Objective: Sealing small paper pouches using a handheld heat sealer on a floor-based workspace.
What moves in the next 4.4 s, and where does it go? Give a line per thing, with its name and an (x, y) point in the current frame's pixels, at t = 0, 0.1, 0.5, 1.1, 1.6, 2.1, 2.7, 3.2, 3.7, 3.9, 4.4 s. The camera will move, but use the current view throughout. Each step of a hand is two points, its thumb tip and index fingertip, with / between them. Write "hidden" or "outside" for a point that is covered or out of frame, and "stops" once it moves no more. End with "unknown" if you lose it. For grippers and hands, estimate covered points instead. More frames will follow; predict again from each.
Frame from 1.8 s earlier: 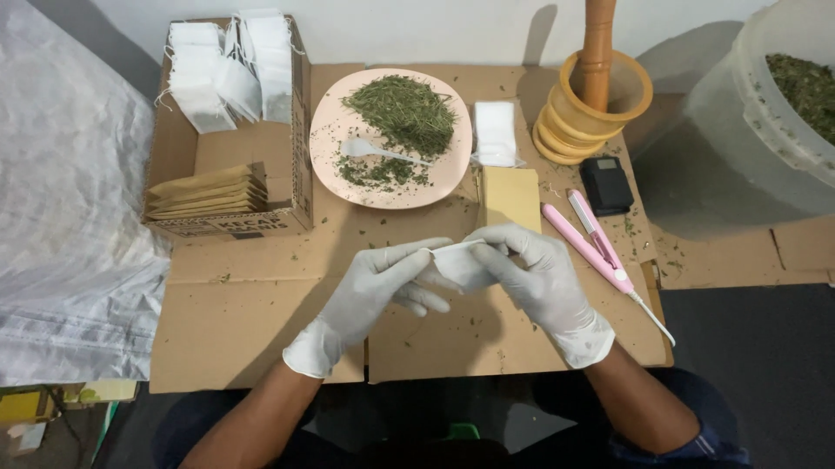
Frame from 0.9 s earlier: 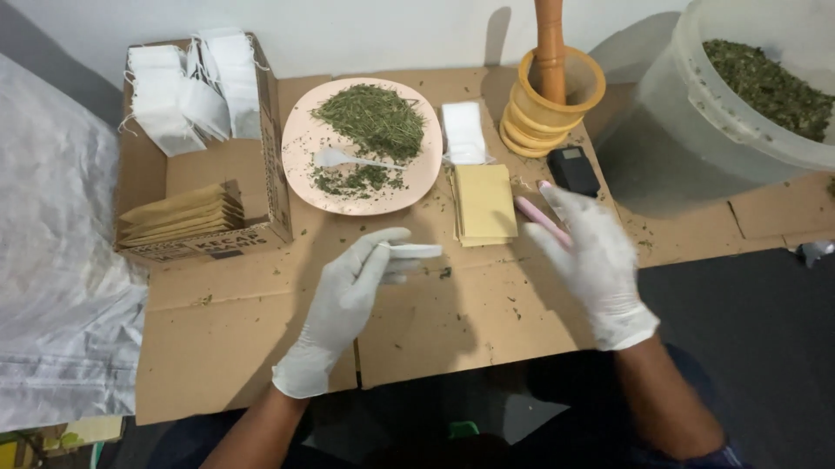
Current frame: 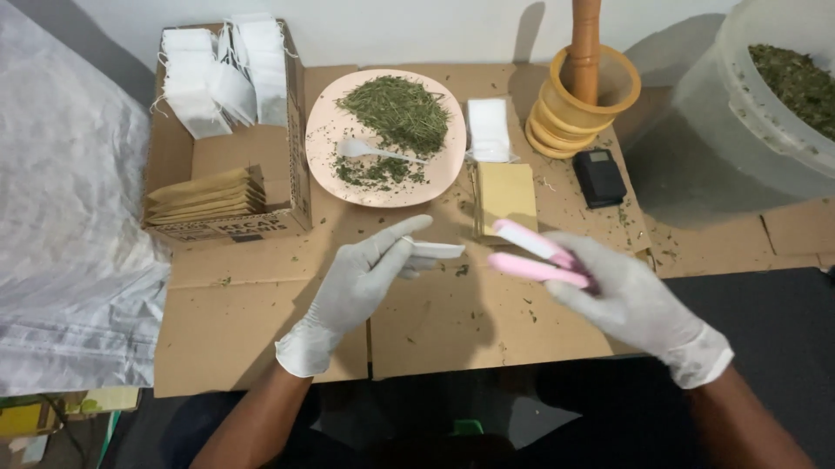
white tea bag: (436, 250) (443, 256) (451, 263) (460, 270) (460, 269) (453, 282) (442, 296) (444, 299) hidden hidden hidden
pink handheld heat sealer: (548, 259) (528, 269) (490, 268) (495, 272) (499, 273) (490, 283) (490, 279) (487, 280) (483, 282) (481, 280) (474, 276)
left hand: (405, 250)/(424, 221) (411, 254)/(432, 225) (419, 259)/(440, 232) (425, 262)/(448, 244) (425, 261)/(450, 242) (422, 263)/(438, 254) (420, 281)/(444, 249) (440, 312)/(451, 269) (439, 309)/(444, 273) (437, 306)/(442, 272) (428, 298)/(436, 264)
right hand: (556, 289)/(537, 238) (525, 301)/(514, 243) (490, 293)/(479, 249) (487, 292)/(475, 254) (489, 292)/(474, 256) (488, 303)/(473, 268) (480, 300)/(468, 270) (477, 302)/(464, 269) (474, 305)/(464, 272) (469, 303)/(458, 271) (459, 301)/(448, 269)

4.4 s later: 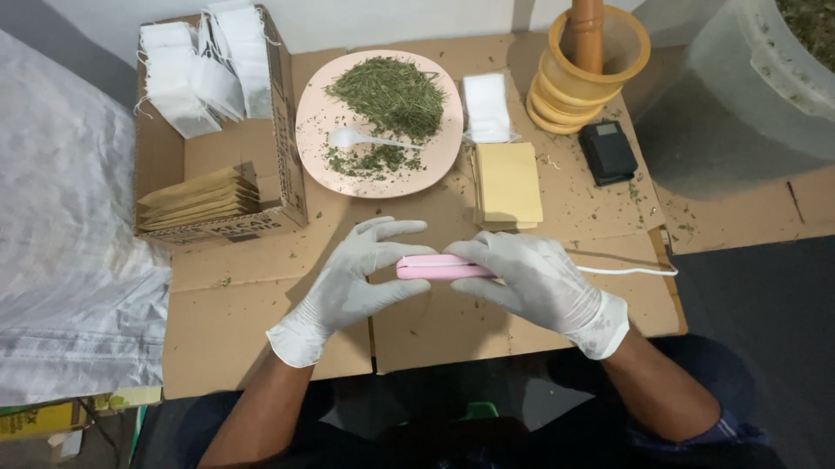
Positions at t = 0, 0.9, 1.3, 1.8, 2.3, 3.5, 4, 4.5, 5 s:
pink handheld heat sealer: (459, 267) (455, 264) (455, 264) (454, 263) (454, 261) (453, 260) (453, 258) (458, 248) (462, 240)
left hand: (428, 284)/(434, 250) (424, 279)/(430, 246) (423, 279)/(429, 247) (423, 278)/(428, 251) (425, 274)/(429, 251) (425, 267)/(429, 246) (427, 271)/(433, 238) (423, 261)/(425, 236) (424, 252)/(423, 247)
right hand: (460, 286)/(448, 253) (455, 282)/(442, 251) (456, 280)/(442, 250) (456, 283)/(440, 249) (455, 279)/(439, 246) (454, 276)/(443, 244) (452, 276)/(440, 242) (454, 270)/(448, 231) (460, 260)/(455, 228)

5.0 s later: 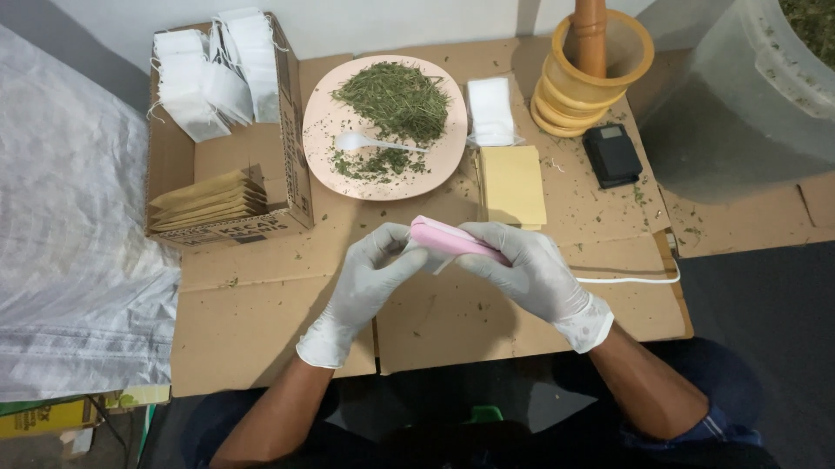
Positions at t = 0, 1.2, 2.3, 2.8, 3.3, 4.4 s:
white tea bag: (429, 258) (429, 258) (429, 259) (429, 258) (429, 259) (413, 228)
pink handheld heat sealer: (466, 244) (471, 243) (468, 245) (466, 244) (467, 248) (617, 161)
left hand: (429, 255)/(427, 250) (432, 255)/(436, 258) (434, 254)/(438, 260) (431, 252)/(438, 259) (430, 253)/(438, 252) (405, 240)/(413, 238)
right hand: (464, 263)/(459, 231) (463, 263)/(460, 232) (462, 265)/(459, 233) (462, 264)/(459, 232) (461, 267)/(459, 232) (598, 194)/(632, 139)

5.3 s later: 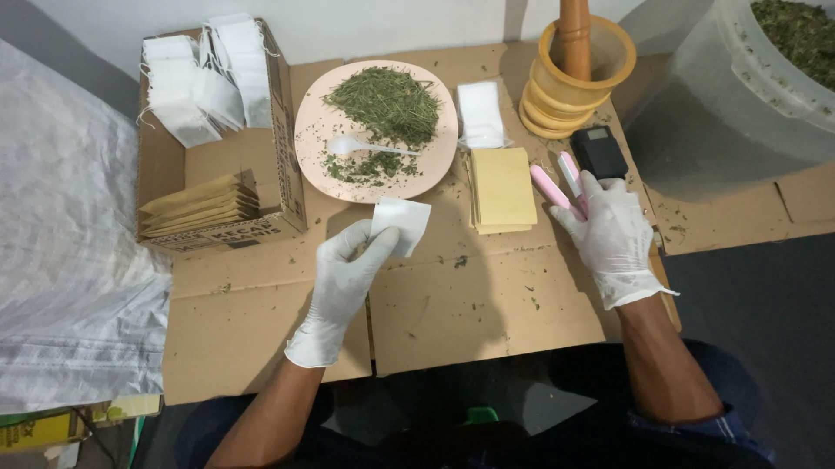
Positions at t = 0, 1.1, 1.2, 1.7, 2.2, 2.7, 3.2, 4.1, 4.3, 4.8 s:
white tea bag: (399, 227) (396, 224) (397, 221) (395, 219) (402, 228) (432, 250) (429, 251) (426, 250) (467, 215) (457, 240)
pink handheld heat sealer: (571, 198) (547, 212) stops
brown kraft paper pouch: (504, 186) (504, 186) (504, 186) (503, 186) (512, 154) (433, 251) (429, 276) (419, 279) (412, 243) (411, 260)
left hand: (394, 234)/(399, 237) (393, 231)/(398, 234) (392, 231)/(397, 232) (391, 230)/(396, 229) (397, 240)/(402, 235) (420, 266)/(423, 263) (422, 272)/(425, 256) (418, 260)/(424, 258) (395, 238)/(409, 245) (389, 242)/(398, 271)
right hand: (552, 213)/(580, 177) (513, 232)/(523, 190) (502, 238)/(504, 200) (507, 228)/(512, 207) (548, 143)/(542, 130) (450, 229)/(446, 180) (459, 255)/(421, 195) (445, 251)/(427, 244) (497, 211)/(479, 202) (475, 236)/(452, 234)

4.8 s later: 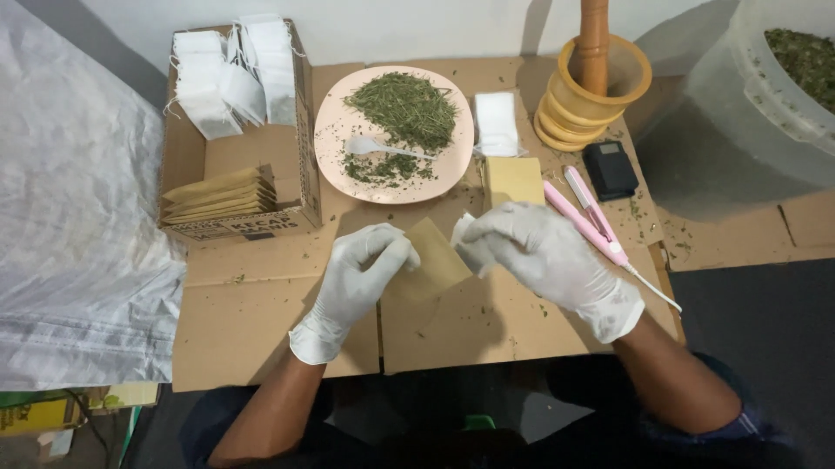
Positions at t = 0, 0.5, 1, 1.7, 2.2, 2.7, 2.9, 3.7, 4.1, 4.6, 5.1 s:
white tea bag: (472, 244) (458, 259) (451, 271) (447, 297) hidden hidden hidden hidden hidden (493, 226) (483, 250)
brown kraft paper pouch: (429, 261) (433, 259) (422, 245) (427, 270) (430, 262) (434, 270) (445, 281) (447, 274) (450, 283) (421, 261) (433, 272)
left hand: (406, 242)/(414, 271) (425, 248)/(415, 259) (422, 245)/(410, 262) (427, 259)/(416, 268) (431, 266)/(418, 278) (452, 299)/(450, 216) (451, 309)/(466, 226) (456, 304)/(469, 224) (461, 311)/(474, 235) (444, 292)/(429, 207) (458, 307)/(443, 219)
right hand: (490, 241)/(468, 238) (453, 263)/(451, 257) (432, 263)/(437, 260) (435, 282)/(444, 268) (439, 278)/(452, 267) (452, 285)/(447, 268) (461, 290)/(449, 264) (477, 274)/(474, 264) (462, 279)/(437, 253) (497, 234)/(497, 218) (497, 245)/(489, 225)

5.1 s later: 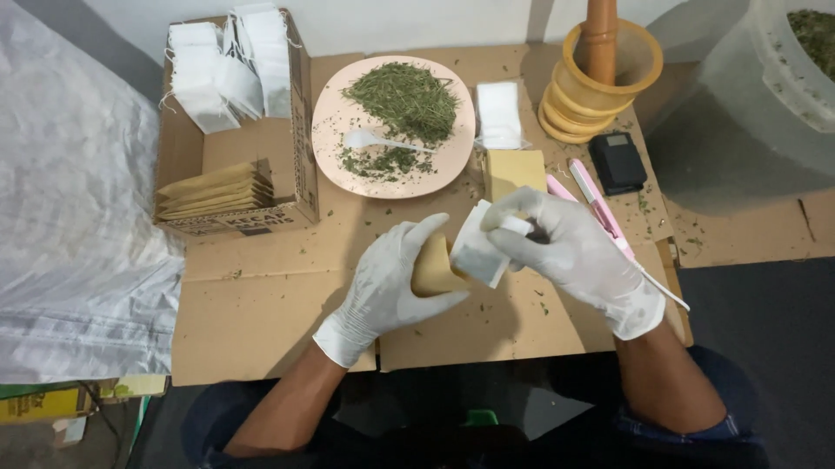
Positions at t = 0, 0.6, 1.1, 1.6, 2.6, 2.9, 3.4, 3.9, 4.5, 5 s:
white tea bag: (485, 244) (471, 237) (460, 226) (446, 232) (442, 240) (437, 245) hidden hidden hidden hidden
brown kraft paper pouch: (434, 267) (434, 265) (434, 262) (428, 257) (428, 254) (427, 254) (432, 259) (437, 261) (431, 233) (437, 249)
left hand: (461, 302)/(444, 212) (459, 302)/(441, 204) (462, 293)/(432, 198) (455, 276)/(422, 194) (444, 263)/(428, 206) (443, 262)/(434, 213) (446, 258)/(442, 218) (445, 259)/(446, 224) (398, 230)/(397, 257) (431, 255)/(435, 244)
right hand: (499, 239)/(491, 218) (465, 251)/(470, 212) (455, 242)/(454, 213) (447, 240)/(441, 202) (450, 255)/(441, 238) (444, 261)/(433, 242) (420, 283)/(433, 274) (423, 298)/(422, 283) (470, 280)/(447, 239) (467, 303)/(440, 259)

